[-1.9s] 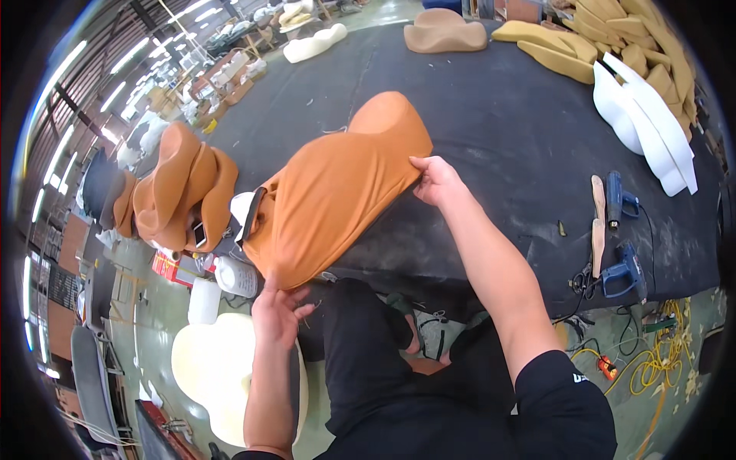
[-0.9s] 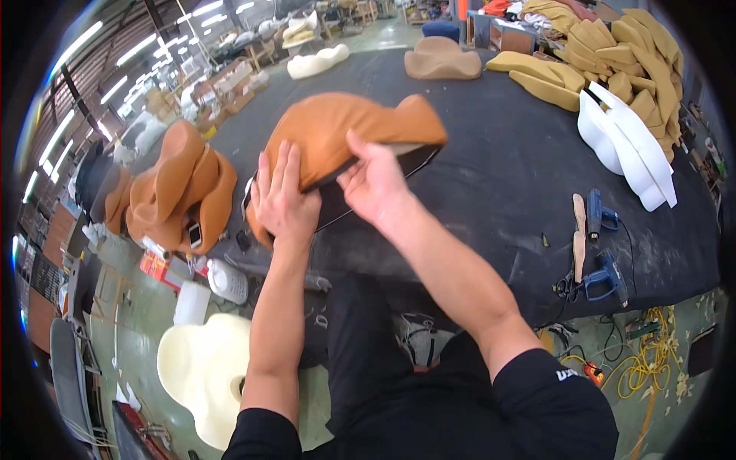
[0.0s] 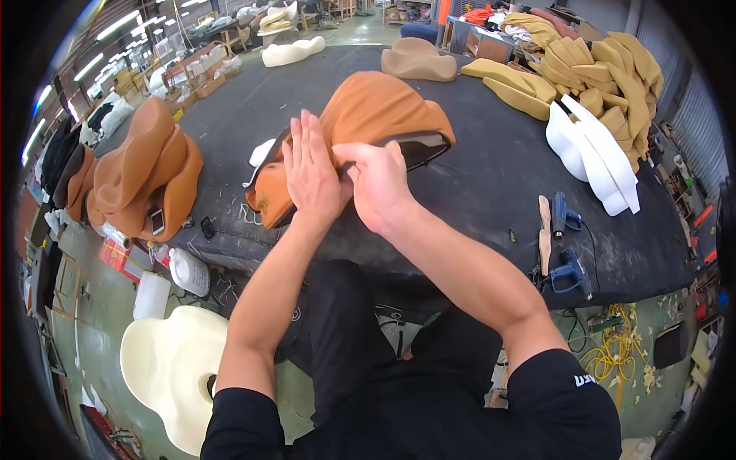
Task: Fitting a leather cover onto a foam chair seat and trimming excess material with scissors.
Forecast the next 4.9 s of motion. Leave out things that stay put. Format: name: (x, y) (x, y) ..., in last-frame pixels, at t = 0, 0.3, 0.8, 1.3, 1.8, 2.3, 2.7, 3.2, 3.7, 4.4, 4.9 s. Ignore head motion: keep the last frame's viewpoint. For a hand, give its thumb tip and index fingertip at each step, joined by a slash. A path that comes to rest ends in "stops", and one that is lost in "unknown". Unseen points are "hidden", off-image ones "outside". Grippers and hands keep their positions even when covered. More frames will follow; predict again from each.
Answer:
foam seat in orange leather cover: (357, 132) (350, 152) (359, 149) (360, 157) (367, 155) (392, 148) (382, 178) (385, 170) (396, 136) (378, 148) (390, 149)
left hand: (350, 161)/(313, 116) (353, 182)/(292, 134) (373, 174)/(324, 127) (358, 177)/(330, 134) (340, 190)/(309, 148) (330, 204)/(344, 179) (363, 254)/(335, 212) (373, 215)/(375, 165) (345, 133)/(379, 97) (352, 146)/(352, 155) (383, 150)/(383, 160)
right hand: (353, 142)/(362, 133) (384, 134)/(391, 126) (371, 149)/(394, 140) (387, 154)/(386, 140) (341, 202)/(349, 159) (404, 198)/(400, 190) (436, 192)/(437, 204) (450, 193)/(435, 188) (404, 147)/(408, 149) (399, 157)/(392, 166) (425, 175)/(412, 169)

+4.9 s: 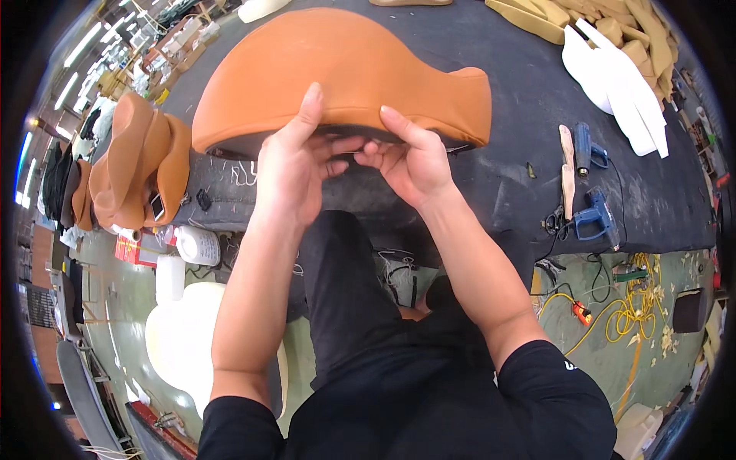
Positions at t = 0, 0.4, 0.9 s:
left hand: (323, 87)/(334, 97) (347, 106)/(340, 95) (340, 140)/(342, 131)
right hand: (396, 107)/(378, 101) (392, 100)/(370, 98) (394, 227)/(390, 229)

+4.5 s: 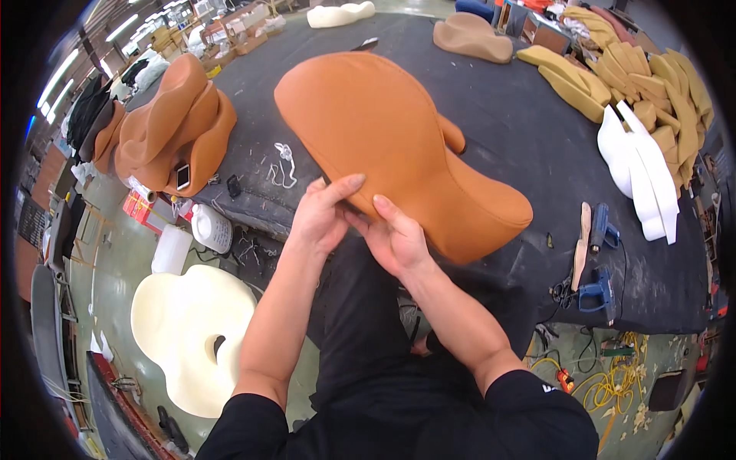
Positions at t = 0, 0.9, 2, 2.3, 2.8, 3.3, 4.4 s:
foam seat in orange leather cover: (391, 149) (411, 115) (420, 144) (431, 151) (510, 196) (515, 228) (532, 178)
left hand: (359, 172)/(363, 165) (361, 130)/(373, 135) (318, 184)/(270, 155) (416, 200)/(359, 148) (456, 260)/(440, 198) (390, 198)/(404, 216) (523, 241)/(531, 242)
right hand: (383, 194)/(372, 170) (444, 114)/(454, 86) (530, 192)/(544, 161) (535, 199)/(547, 189) (536, 234)/(546, 220) (600, 295)/(589, 277) (615, 232)/(592, 214)

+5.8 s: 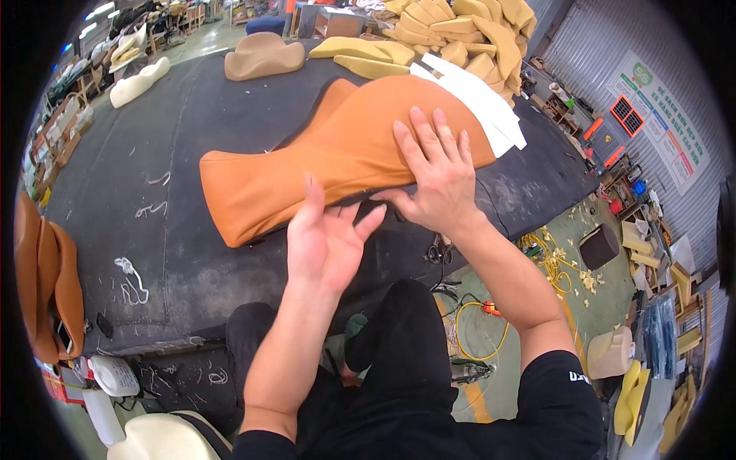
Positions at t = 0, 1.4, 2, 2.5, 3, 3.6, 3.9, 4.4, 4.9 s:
foam seat in orange leather cover: (351, 149) (327, 187) (326, 179) (319, 192) (318, 197) (314, 202) (323, 225) (318, 224) (319, 219)
left hand: (309, 178)/(334, 169) (283, 229)/(292, 215) (255, 233)/(268, 220) (279, 235)/(287, 216) (263, 256)/(277, 235) (254, 267)/(261, 245) (295, 279)/(312, 268) (337, 269)/(331, 246) (315, 252)/(312, 229)
right hand: (381, 192)/(402, 126) (387, 289)/(343, 258) (387, 280)/(386, 258) (377, 228)/(365, 222) (336, 255)/(332, 243) (390, 252)/(373, 247) (420, 244)/(399, 249) (396, 241)/(373, 238) (373, 244)/(366, 228)

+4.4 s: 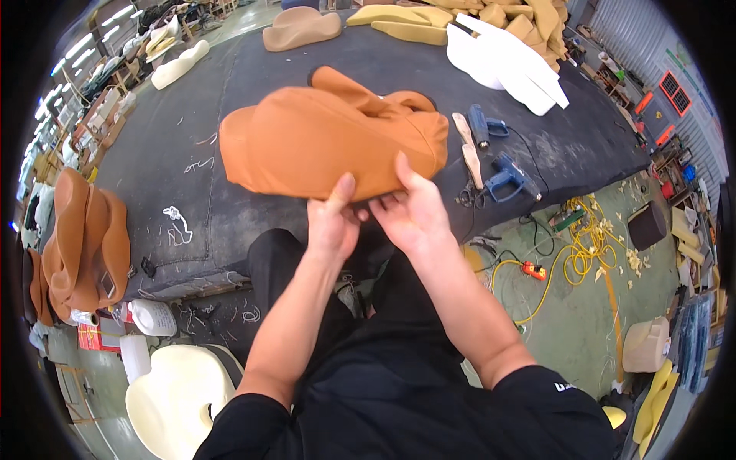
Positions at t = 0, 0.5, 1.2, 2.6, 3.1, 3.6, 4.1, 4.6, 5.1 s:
foam seat in orange leather cover: (331, 138) (329, 130) (332, 189) (324, 109) (326, 111) (312, 124) (309, 137) (301, 124) (306, 124)
left hand: (345, 175)/(345, 160) (324, 157)/(327, 143) (343, 262)/(287, 222) (317, 153)/(254, 135) (335, 167)/(269, 137) (270, 211)/(225, 182) (272, 202)/(291, 180) (272, 197)/(292, 180) (269, 199)/(280, 165)
right hand: (403, 153)/(386, 156) (375, 149)/(372, 139) (407, 232)/(375, 234) (309, 158)/(306, 131) (317, 170)/(317, 142) (283, 206)/(281, 155) (303, 208)/(295, 166) (300, 182)/(296, 146) (305, 195)/(293, 147)

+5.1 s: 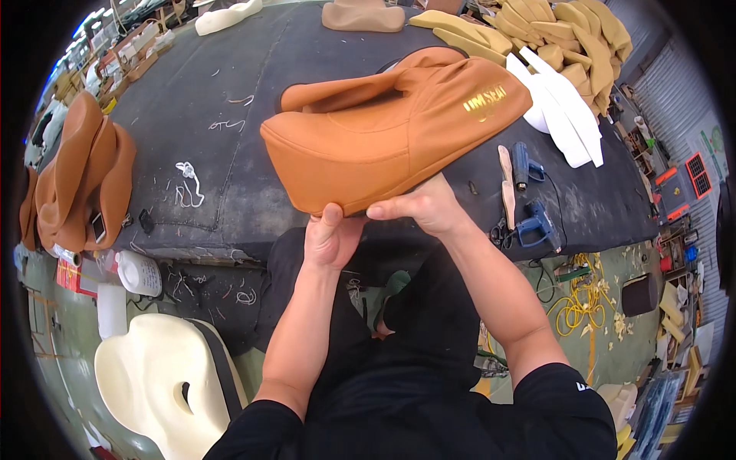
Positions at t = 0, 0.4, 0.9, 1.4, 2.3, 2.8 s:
foam seat in orange leather cover: (391, 132) (393, 143) (391, 170) (354, 212) stops
left hand: (328, 205)/(341, 164) (297, 223)/(323, 207) (317, 260)/(340, 217) (325, 249)/(344, 233) (344, 262)/(364, 255) (351, 255)/(373, 247)
right hand: (375, 212)/(369, 153) (359, 232)/(359, 183) (382, 249)/(383, 216) (411, 282)/(416, 272) (389, 227)/(395, 211) (352, 225)/(376, 214)

